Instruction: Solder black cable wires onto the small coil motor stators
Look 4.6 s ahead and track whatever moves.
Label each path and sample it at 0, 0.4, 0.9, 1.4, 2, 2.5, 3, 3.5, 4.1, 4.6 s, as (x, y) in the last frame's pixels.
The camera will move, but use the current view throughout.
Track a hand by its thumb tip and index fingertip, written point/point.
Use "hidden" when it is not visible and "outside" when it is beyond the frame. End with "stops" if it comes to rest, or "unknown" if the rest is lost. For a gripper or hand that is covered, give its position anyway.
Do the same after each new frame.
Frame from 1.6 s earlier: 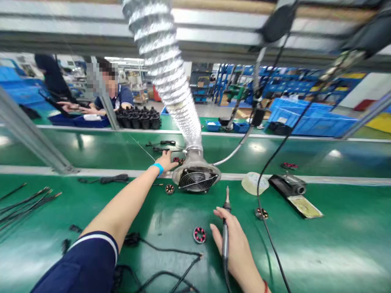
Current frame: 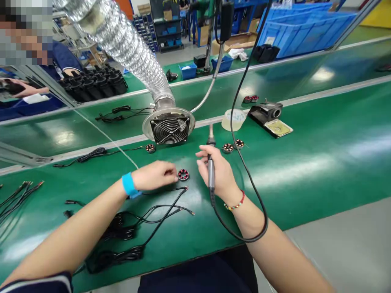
soldering iron: (211, 165) (201, 171) (200, 174) (194, 175) (191, 177) (190, 175) (209, 179) (209, 179) (208, 178) (187, 178)
red coil stator: (183, 175) (182, 174) (182, 174) (179, 174) (177, 173) (181, 174) (175, 170) (175, 170) (175, 170) (178, 172)
bundled black cable: (113, 207) (105, 197) (110, 197) (113, 193) (110, 195) (108, 195) (111, 192) stops
left hand: (181, 176)/(176, 177) (174, 175)/(169, 177) (176, 174)/(171, 175) (175, 174)/(175, 162) (178, 179)/(175, 183) (170, 174)/(171, 177) stops
right hand: (200, 160)/(201, 146) (186, 171)/(189, 156) (183, 173)/(188, 158) (177, 178)/(183, 160) (178, 179)/(179, 166) (184, 178)/(179, 164) (187, 172)/(188, 169) (187, 173)/(189, 172) (186, 172)/(187, 167) (176, 176)/(174, 164)

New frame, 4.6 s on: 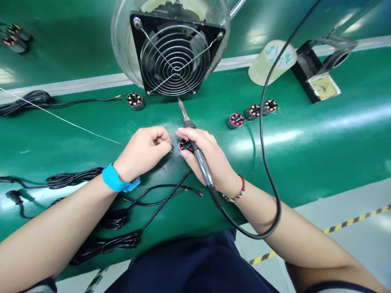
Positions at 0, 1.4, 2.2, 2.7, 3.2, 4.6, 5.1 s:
soldering iron: (199, 155) (202, 152) (273, 170) (278, 172) (223, 162) (232, 163) (191, 178)
red coil stator: (185, 146) (193, 150) (200, 149) (200, 149) (194, 151) (199, 149) (199, 149)
left hand: (166, 144)/(167, 147) (178, 150)/(176, 151) (175, 152)/(174, 156) stops
right hand: (182, 151)/(178, 132) (185, 151)/(180, 129) (220, 153)/(220, 158) (219, 154)/(219, 159) (196, 147)/(193, 125) (224, 139)/(226, 117) (194, 174)/(169, 155)

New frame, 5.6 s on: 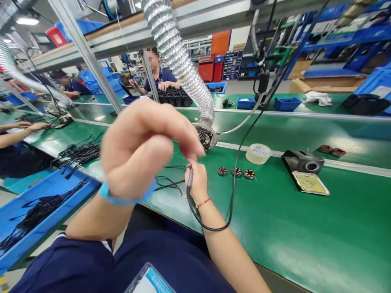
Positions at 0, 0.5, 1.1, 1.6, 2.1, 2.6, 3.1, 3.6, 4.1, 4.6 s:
soldering iron: (190, 177) (195, 172) (191, 173) (192, 173) (191, 174) (190, 174) (199, 176) (198, 193) stops
left hand: (186, 133)/(191, 145) (182, 153)/(183, 155) (184, 164)/(185, 165) (185, 166)/(184, 168) (184, 167)/(184, 169) (183, 169)/(184, 171) (183, 171)/(184, 174) stops
right hand: (189, 170)/(185, 161) (192, 168)/(191, 159) (188, 170)/(188, 161) (188, 171)/(189, 161) (187, 170)/(188, 161) (186, 171)/(186, 163) (192, 167)/(194, 160) (191, 187)/(192, 182) (189, 186)/(191, 182) (191, 186)/(192, 178)

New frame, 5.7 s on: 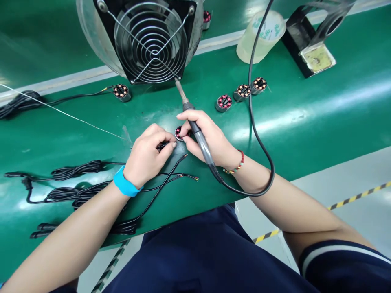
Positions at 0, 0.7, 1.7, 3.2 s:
soldering iron: (199, 137) (190, 142) (186, 145) (184, 145)
bundled black cable: (78, 170) (79, 170) (71, 170) (66, 174)
left hand: (172, 142)/(174, 142) (166, 141)/(169, 142) (163, 139)/(158, 142) (172, 144)/(168, 150)
right hand: (186, 137)/(177, 117) (182, 139)/(170, 126) (180, 146)/(167, 126) (172, 141)/(165, 128)

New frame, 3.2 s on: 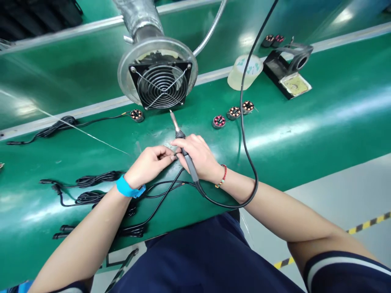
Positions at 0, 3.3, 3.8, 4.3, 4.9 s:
soldering iron: (187, 157) hidden hidden hidden (250, 124)
red coil stator: hidden hidden hidden (117, 153) (218, 131)
bundled black cable: (98, 179) outside stops
left hand: (177, 157)/(173, 161) (87, 91)/(59, 83) (55, 91)/(51, 95) (140, 154)/(132, 149) (208, 108)/(199, 100)

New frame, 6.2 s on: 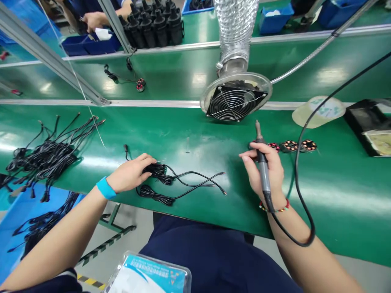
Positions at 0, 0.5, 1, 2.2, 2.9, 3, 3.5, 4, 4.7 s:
soldering iron: (263, 168) (295, 172) (316, 191) (279, 172) (237, 163) (231, 166) (227, 164) (231, 166) (234, 167)
red coil stator: hidden (258, 156) (257, 154) (259, 156) (222, 157) (221, 158) (217, 157) (218, 161) (219, 161)
bundled black cable: (156, 169) (167, 151) (158, 147) (157, 147) (159, 147) (160, 147) (163, 145) stops
bundled black cable: (164, 178) (171, 158) (149, 162) stops
bundled black cable: (156, 196) (156, 196) (162, 202) stops
left hand: (150, 171)/(156, 163) (169, 157)/(167, 149) (186, 187)/(186, 185) (196, 161)/(191, 162) (209, 154)/(211, 153) (210, 154)/(210, 154) (217, 159)/(207, 160) (213, 157)/(207, 161) (216, 158)/(209, 160)
right hand: (243, 156)/(250, 145) (266, 157)/(271, 143) (287, 176)/(290, 161) (265, 165)/(266, 151) (228, 163)/(227, 145) (221, 164)/(225, 146) (217, 162)/(219, 150) (218, 165)/(220, 152) (219, 167)/(222, 153)

